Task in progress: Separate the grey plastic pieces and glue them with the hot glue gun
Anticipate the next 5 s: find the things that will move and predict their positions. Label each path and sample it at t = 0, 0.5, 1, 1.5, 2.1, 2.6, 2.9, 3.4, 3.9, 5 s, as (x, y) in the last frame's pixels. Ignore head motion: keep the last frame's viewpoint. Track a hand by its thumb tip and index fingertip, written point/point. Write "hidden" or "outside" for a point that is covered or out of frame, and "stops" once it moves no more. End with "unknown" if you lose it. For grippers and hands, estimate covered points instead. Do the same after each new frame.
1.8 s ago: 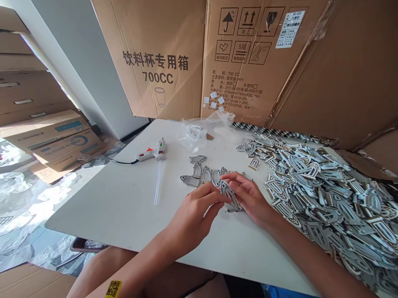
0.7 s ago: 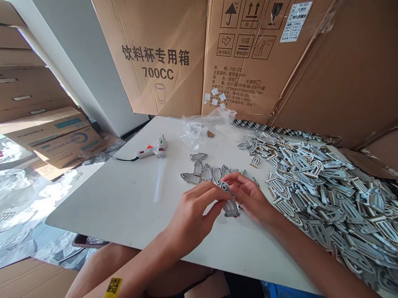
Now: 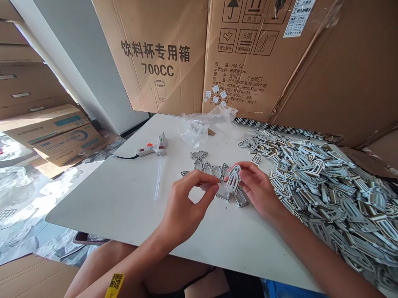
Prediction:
grey pointed plastic piece: (233, 180) (257, 159) (261, 156) (234, 189) (231, 199) (230, 200) (230, 200) (226, 196) (222, 200) (221, 192)
left hand: (217, 186)/(221, 186) (219, 192)/(224, 193) (217, 191)/(222, 192) (223, 194)/(227, 193) (226, 199)/(233, 199) (227, 200)/(234, 204) (227, 199)/(234, 205) (221, 194)/(226, 198) (218, 198)/(221, 200) (219, 196)/(215, 197)
right hand: (240, 171)/(236, 168) (251, 159)/(256, 156) (254, 159)/(260, 157) (236, 175)/(229, 174) (232, 184)/(224, 181) (232, 187)/(227, 182) (234, 188)/(230, 183) (231, 191)/(231, 186) (226, 195)/(221, 189) (224, 190)/(219, 183)

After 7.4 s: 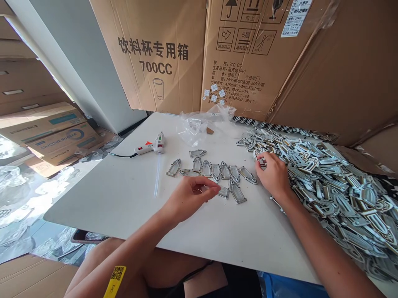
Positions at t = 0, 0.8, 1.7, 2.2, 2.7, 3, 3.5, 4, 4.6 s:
grey pointed plastic piece: (262, 161) (224, 185) (222, 189) (217, 194) (188, 188) stops
grey pointed plastic piece: hidden hidden hidden hidden hidden hidden (271, 157) (233, 172) (224, 184)
left hand: (221, 188)/(221, 193) (224, 191)/(220, 193) (224, 191)/(210, 193) (217, 195)/(207, 193) (188, 188)/(180, 189) (190, 182)/(182, 180) (209, 190)/(204, 198) (214, 208)/(225, 207) (224, 192)/(224, 190)
right hand: (259, 162)/(258, 160) (223, 191)/(220, 177) (223, 194)/(216, 182) (215, 201)/(214, 188) (259, 161)/(259, 158) (272, 167)/(270, 163) (280, 157)/(269, 154) (242, 170)/(239, 173) (229, 190)/(223, 183)

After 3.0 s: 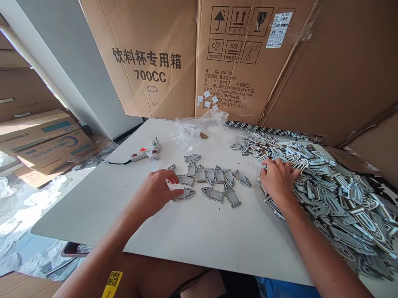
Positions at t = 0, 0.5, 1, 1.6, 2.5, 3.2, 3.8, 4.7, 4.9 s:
white hot glue gun: (149, 152) (149, 152) (149, 152) (149, 152) (149, 152) (149, 152) (147, 152) (31, 158) outside
grey pointed plastic piece: hidden (263, 160) (227, 177) (218, 188) (214, 194) (168, 160) (138, 160) (18, 187) outside
left hand: (184, 188)/(177, 187) (203, 196)/(198, 203) (208, 213)/(218, 212) (217, 197)/(217, 195) (209, 194)/(214, 195) (176, 161)/(173, 163) (148, 161)/(143, 159) (20, 178)/(34, 181) outside
right hand: (266, 170)/(264, 166) (272, 160)/(262, 158) (235, 174)/(233, 177) (222, 195)/(217, 188) (220, 202)/(214, 191) (219, 193)/(216, 189) (209, 216)/(206, 211) (209, 212)/(204, 209) (203, 218)/(199, 215)

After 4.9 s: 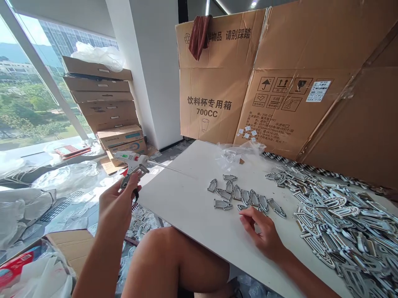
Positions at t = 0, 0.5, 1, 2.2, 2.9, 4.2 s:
white hot glue gun: (132, 162) (131, 187) (218, 198) (211, 207) (211, 206) (206, 208)
grey pointed plastic piece: (128, 180) (117, 205) (204, 203) (189, 192) (180, 176) (131, 256)
left hand: (143, 172)/(141, 173) (126, 202)/(129, 200) (213, 200)/(216, 203) (202, 189)/(194, 197) (184, 175)/(181, 176) (140, 251)/(136, 258)
right hand: (241, 219)/(237, 217) (224, 218)/(222, 217) (227, 209)/(219, 200) (212, 209)/(199, 199) (197, 208)/(189, 205) (196, 204)/(189, 202)

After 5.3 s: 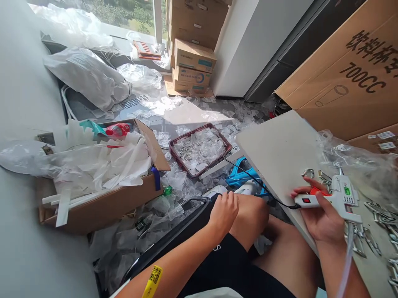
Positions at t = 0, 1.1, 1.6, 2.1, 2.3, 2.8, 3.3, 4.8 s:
white hot glue gun: (336, 199) (320, 187) (328, 187) (338, 187) (322, 180) (306, 174) (301, 181) hidden
grey pointed plastic piece: hidden hidden hidden (278, 143) (298, 147) (289, 145) (295, 147) (332, 151)
right hand: (317, 192)/(306, 179) (303, 179)/(280, 172) unknown

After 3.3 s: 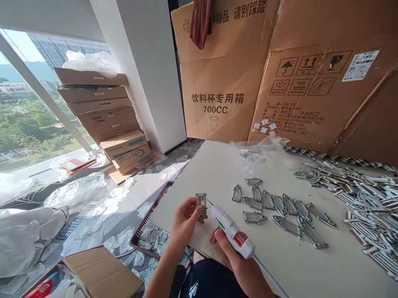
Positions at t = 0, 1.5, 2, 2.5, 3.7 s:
white hot glue gun: (231, 233) hidden (240, 239) (242, 240) (245, 242)
grey pointed plastic piece: (201, 205) (208, 209) stops
left hand: (206, 204)/(206, 204) (216, 210)/(214, 204) (214, 212)/(214, 207) (215, 213)/(214, 205) (216, 214)/(216, 208)

